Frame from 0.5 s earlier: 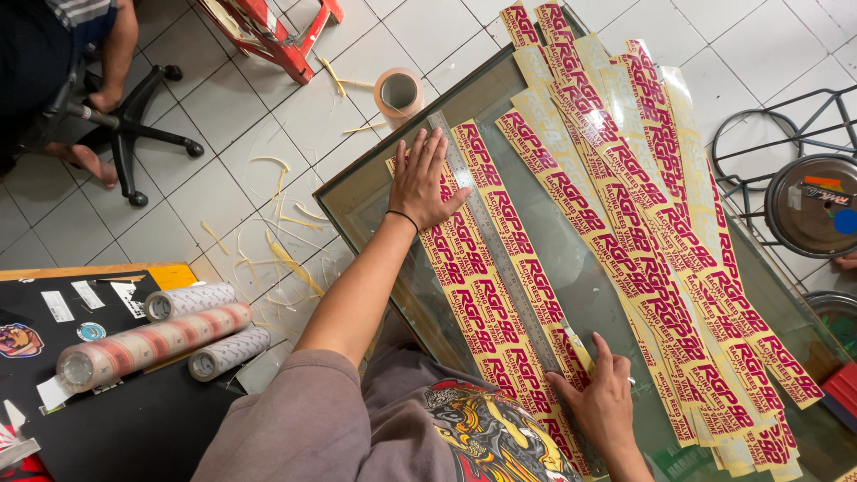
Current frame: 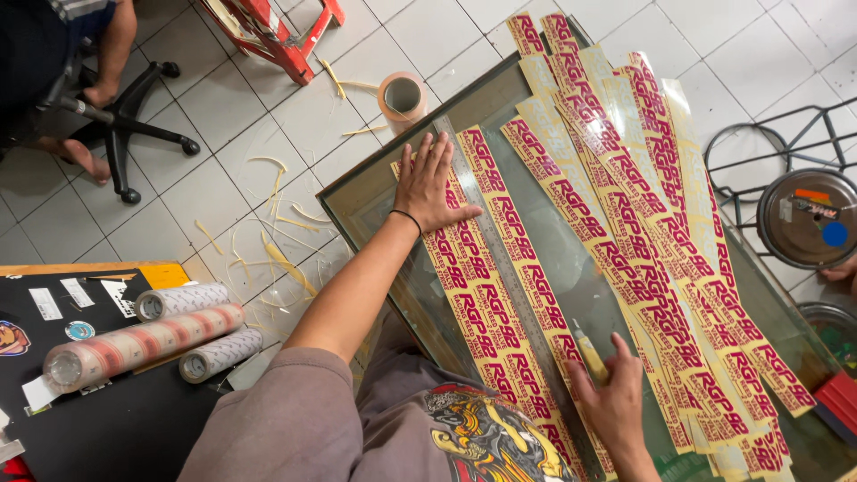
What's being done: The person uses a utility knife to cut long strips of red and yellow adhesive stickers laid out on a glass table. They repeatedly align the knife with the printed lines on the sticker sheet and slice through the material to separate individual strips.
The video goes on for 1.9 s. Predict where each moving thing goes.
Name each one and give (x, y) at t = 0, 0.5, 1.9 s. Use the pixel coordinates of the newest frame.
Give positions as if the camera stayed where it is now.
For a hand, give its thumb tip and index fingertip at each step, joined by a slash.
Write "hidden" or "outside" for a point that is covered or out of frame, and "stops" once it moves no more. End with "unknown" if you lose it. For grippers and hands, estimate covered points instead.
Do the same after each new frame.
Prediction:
yellow utility knife: (589, 355) (486, 159) (511, 239)
left hand: (483, 212)/(451, 143) (485, 213)/(452, 145) (515, 278)/(485, 217)
right hand: (574, 365)/(610, 336) (482, 175)/(488, 177) (514, 267)/(518, 256)

